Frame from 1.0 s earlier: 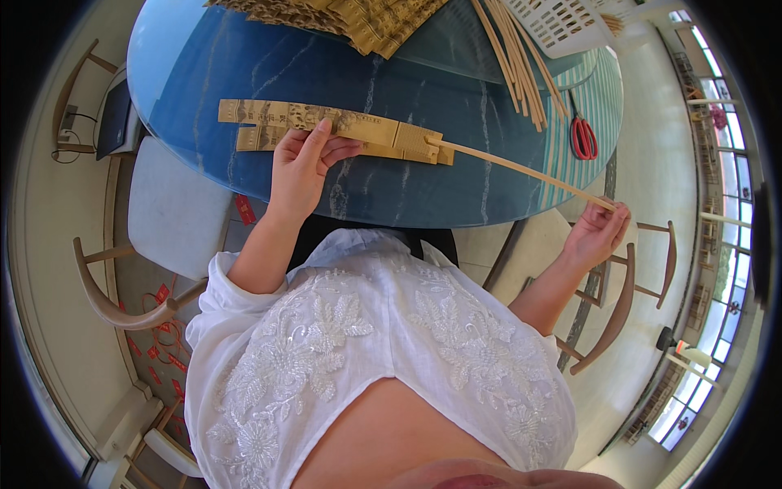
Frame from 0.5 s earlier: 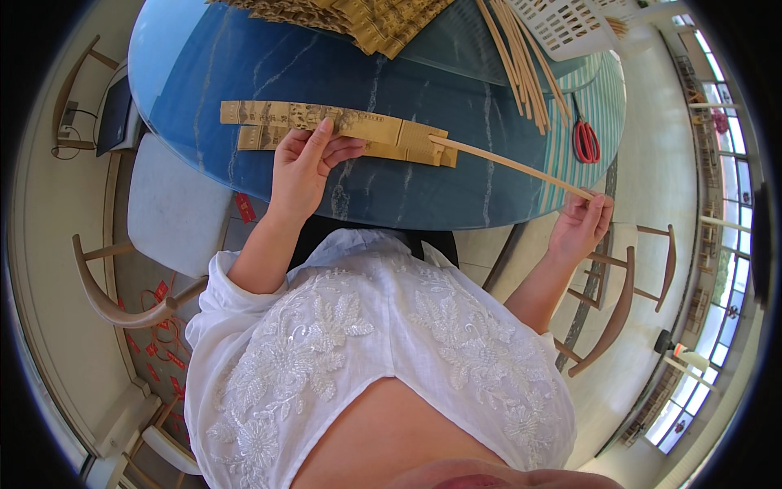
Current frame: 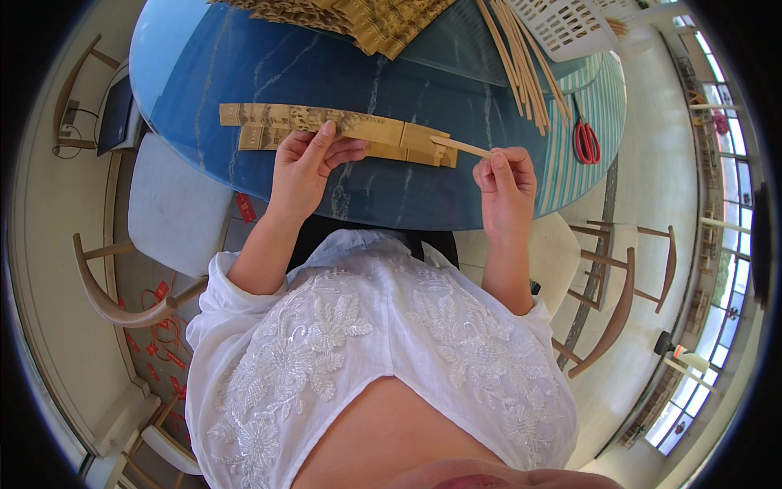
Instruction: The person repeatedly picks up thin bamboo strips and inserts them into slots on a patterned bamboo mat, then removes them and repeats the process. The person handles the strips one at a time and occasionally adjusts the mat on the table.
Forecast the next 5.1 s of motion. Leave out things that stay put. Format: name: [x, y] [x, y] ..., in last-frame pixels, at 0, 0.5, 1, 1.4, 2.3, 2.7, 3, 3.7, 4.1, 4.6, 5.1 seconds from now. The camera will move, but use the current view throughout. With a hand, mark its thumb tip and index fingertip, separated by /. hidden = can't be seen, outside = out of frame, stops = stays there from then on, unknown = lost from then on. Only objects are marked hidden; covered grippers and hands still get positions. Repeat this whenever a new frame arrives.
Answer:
printed gold paper sleeve: [337, 123] [346, 128] [350, 133] [349, 132] [347, 130] [385, 146] [393, 181] outside outside outside outside
thin bamboo strip: [462, 147] [447, 166] [442, 187] [438, 193] hidden hidden hidden hidden hidden hidden hidden
left hand: [324, 125]/[345, 126] [328, 128]/[345, 132] [331, 132]/[344, 138] [336, 133]/[353, 136] [340, 133]/[356, 136] [287, 134]/[306, 136] [301, 188]/[304, 189] outside outside outside [217, 34]/[215, 30]
right hand: [498, 158]/[496, 157] [467, 169]/[456, 149] [457, 197]/[428, 163] [443, 204]/[421, 175] [442, 186]/[437, 168] [505, 181]/[496, 169] [509, 183]/[500, 172] [479, 163]/[470, 153] [477, 164]/[467, 159] [479, 162]/[469, 157] [482, 162]/[475, 149]

